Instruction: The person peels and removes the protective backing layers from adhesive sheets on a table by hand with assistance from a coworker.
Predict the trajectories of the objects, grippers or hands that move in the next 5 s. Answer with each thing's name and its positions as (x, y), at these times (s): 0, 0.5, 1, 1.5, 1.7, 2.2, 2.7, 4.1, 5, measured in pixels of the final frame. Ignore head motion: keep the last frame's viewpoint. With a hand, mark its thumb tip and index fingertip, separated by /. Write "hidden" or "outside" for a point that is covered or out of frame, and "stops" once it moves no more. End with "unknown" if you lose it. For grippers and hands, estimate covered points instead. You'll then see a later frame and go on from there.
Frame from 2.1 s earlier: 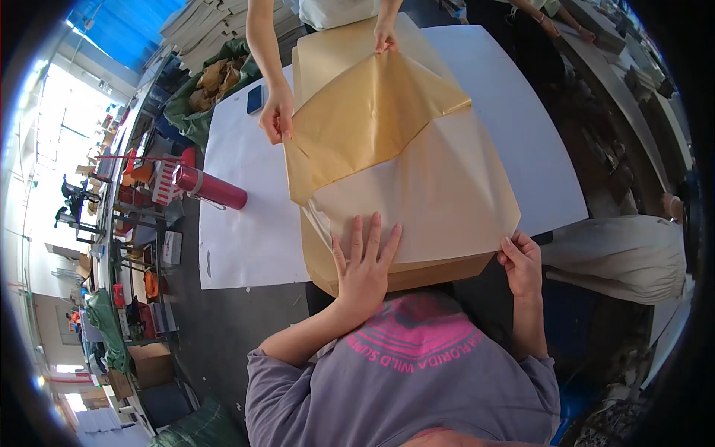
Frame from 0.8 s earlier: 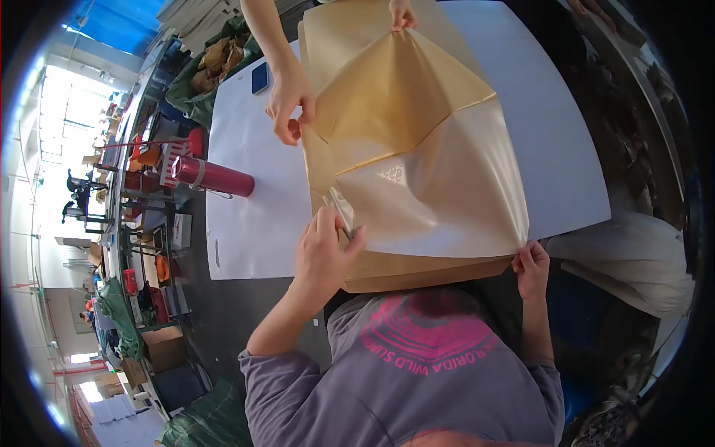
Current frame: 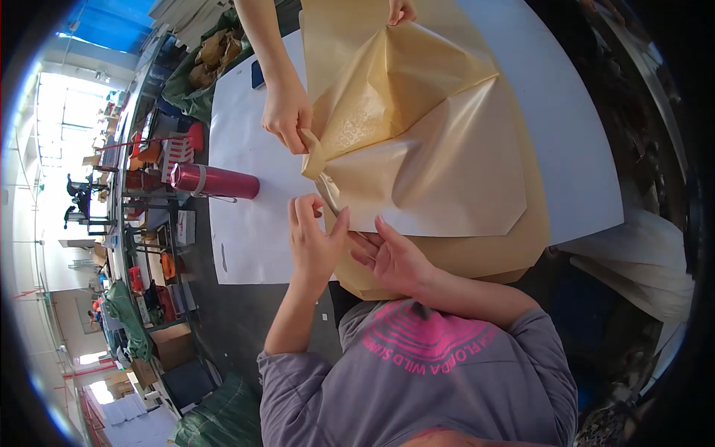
glossy beige adhesive sheet: (436, 173) (436, 170) (434, 171) (435, 173) (434, 172) (432, 171) (432, 172) (420, 172) (424, 170)
left hand: (342, 209)/(322, 203) (323, 161)/(327, 155) (339, 211)/(332, 200) (316, 220)/(318, 224) (326, 211)/(314, 205) (340, 198)/(320, 188) (300, 198)/(297, 208) (328, 199)/(304, 179) (291, 192)/(287, 196)
right hand: (379, 221)/(362, 220) (368, 222)/(354, 219) (365, 221)/(350, 215) (368, 224)/(352, 219) (366, 223)/(349, 213) (357, 223)/(339, 219) (367, 221)/(351, 217) (380, 218)/(358, 214) (404, 225)/(375, 214)

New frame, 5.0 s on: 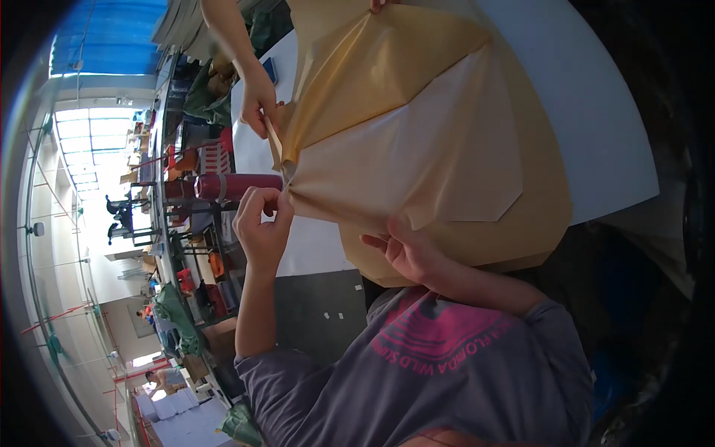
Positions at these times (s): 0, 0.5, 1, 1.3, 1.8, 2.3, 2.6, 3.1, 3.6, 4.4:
glossy beige adhesive sheet: (413, 154) (425, 142) (420, 153) (426, 164) (428, 165) (430, 181) (432, 184) (438, 156) (431, 171) (452, 200)
left hand: (281, 195)/(278, 199) (284, 193)/(280, 197) (265, 209)/(261, 212) (256, 227)/(258, 232) (278, 256)/(279, 257) (328, 274)/(332, 275) (353, 279)/(357, 280) (335, 213)/(315, 210) (340, 243)/(338, 249) (369, 284)/(375, 281)
right hand: (399, 215)/(372, 204) (530, 189)/(519, 177) (548, 208)/(537, 197) (556, 227)/(544, 220) (565, 228)/(552, 221) (574, 220)/(562, 211) (578, 220)/(567, 211) (569, 217)/(562, 218) (567, 223)/(559, 223) (580, 257)/(572, 247)

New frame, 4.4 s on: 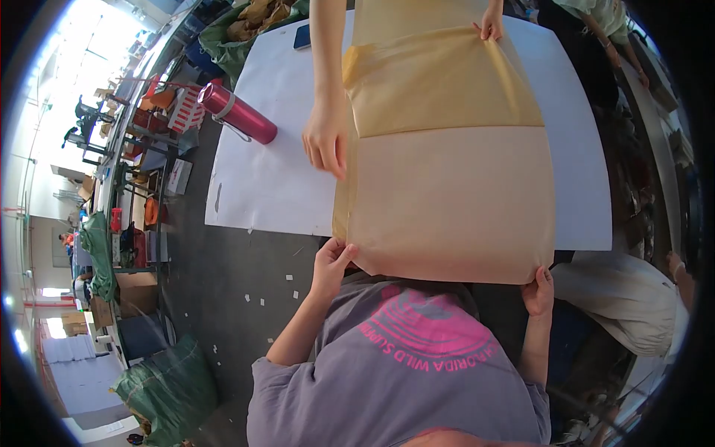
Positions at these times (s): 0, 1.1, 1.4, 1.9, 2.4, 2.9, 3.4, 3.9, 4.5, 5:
glossy beige adhesive sheet: (449, 190) (446, 190) (446, 193) (451, 192) (471, 187) (425, 135) (418, 88) (416, 93) (435, 135) (438, 170)
left hand: (352, 243)/(356, 244) (357, 257)/(369, 255) (360, 260)/(367, 257) (361, 262)/(369, 257) (356, 253)/(366, 252) (347, 254)/(357, 256) (330, 92)/(330, 101) (319, 116)/(324, 116) (317, 168)/(323, 162) (325, 242)/(331, 238)
right hand: (543, 268)/(536, 260) (541, 269)/(524, 250) (551, 277)/(529, 252) (541, 269)/(538, 264) (548, 273)/(539, 270) (544, 265)/(536, 260) (456, 180)/(457, 154) (486, 165)/(480, 145) (522, 233)/(513, 228) (519, 287)/(515, 284)

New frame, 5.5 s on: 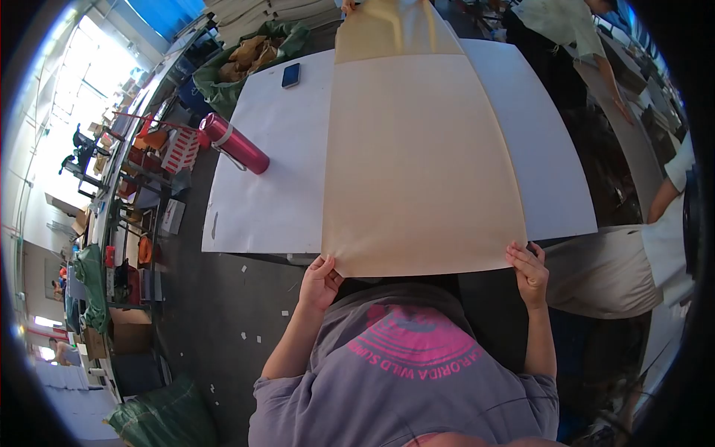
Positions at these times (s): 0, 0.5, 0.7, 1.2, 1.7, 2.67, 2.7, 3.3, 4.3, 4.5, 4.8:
glossy beige adhesive sheet: (419, 156) (449, 131) (464, 121) (468, 130) (465, 127) (467, 134) (468, 134) (477, 134) (472, 149) (474, 148) (479, 147)
left hand: (329, 256)/(334, 252) (364, 224)/(373, 229) (392, 207)/(399, 214) (401, 218)/(408, 225) (401, 219)/(410, 225) (404, 221)/(412, 228) (404, 222)/(412, 228) (414, 231)/(418, 240) (417, 240)/(425, 240) (419, 240)/(427, 240) (403, 239)/(417, 235)
right hand: (514, 261)/(509, 256) (541, 239)/(536, 233) (546, 227)/(543, 220) (541, 235)/(539, 227) (544, 230)/(541, 222) (545, 234)/(543, 227) (545, 235)/(543, 227) (551, 228)/(565, 219) (554, 237)/(548, 242) (542, 239)/(535, 246) (552, 238)/(549, 241)

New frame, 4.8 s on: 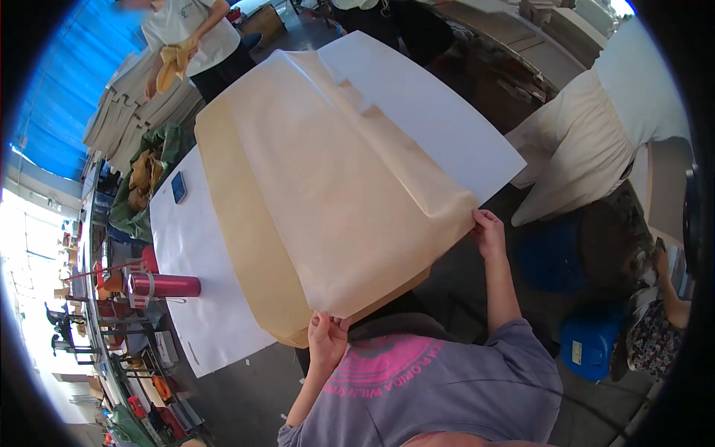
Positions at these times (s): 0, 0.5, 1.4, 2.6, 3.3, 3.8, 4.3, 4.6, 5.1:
glossy beige adhesive sheet: (344, 181) (354, 178) (354, 174) (355, 167) stops
left hand: (316, 314)/(327, 303) (337, 294)/(333, 286) (347, 286)/(339, 280) (340, 306)/(334, 290) (313, 231)/(311, 218) (306, 232)/(298, 220) (307, 233)/(307, 226) (308, 238)/(307, 230) (306, 240)/(305, 232)
right hand: (477, 209)/(475, 213) (489, 202)/(483, 204) (492, 197)/(487, 204) (478, 237)/(459, 249) (490, 198)/(486, 207) (493, 210)/(474, 215) (499, 210)/(488, 214) (528, 209)/(530, 201) outside

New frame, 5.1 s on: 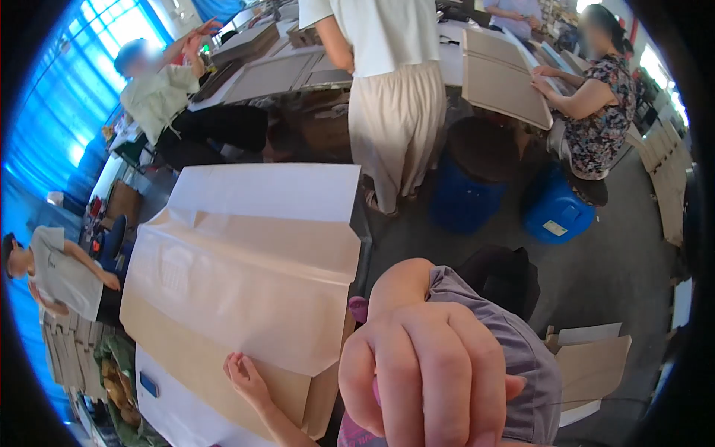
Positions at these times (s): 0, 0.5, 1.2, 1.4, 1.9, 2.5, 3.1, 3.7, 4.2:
tan paper-backed adhesive sheet: (201, 363) (201, 363) (201, 363) (201, 363) (201, 363) (201, 363) (228, 335) (219, 331) (220, 329)
left hand: (243, 359)/(239, 354) (246, 360)/(243, 356) (247, 361)/(245, 358) (255, 363)/(246, 358) (302, 396)/(288, 389) (308, 387)/(291, 384) (307, 319)/(302, 315) (294, 317)/(293, 315) (301, 314)/(301, 311)
right hand: (527, 382)/(473, 439) (516, 409)/outside outside outside (355, 376)/(359, 381) (350, 369)/(353, 372) (341, 333)/(342, 338) (302, 311)/(301, 311) (308, 309)/(310, 309)

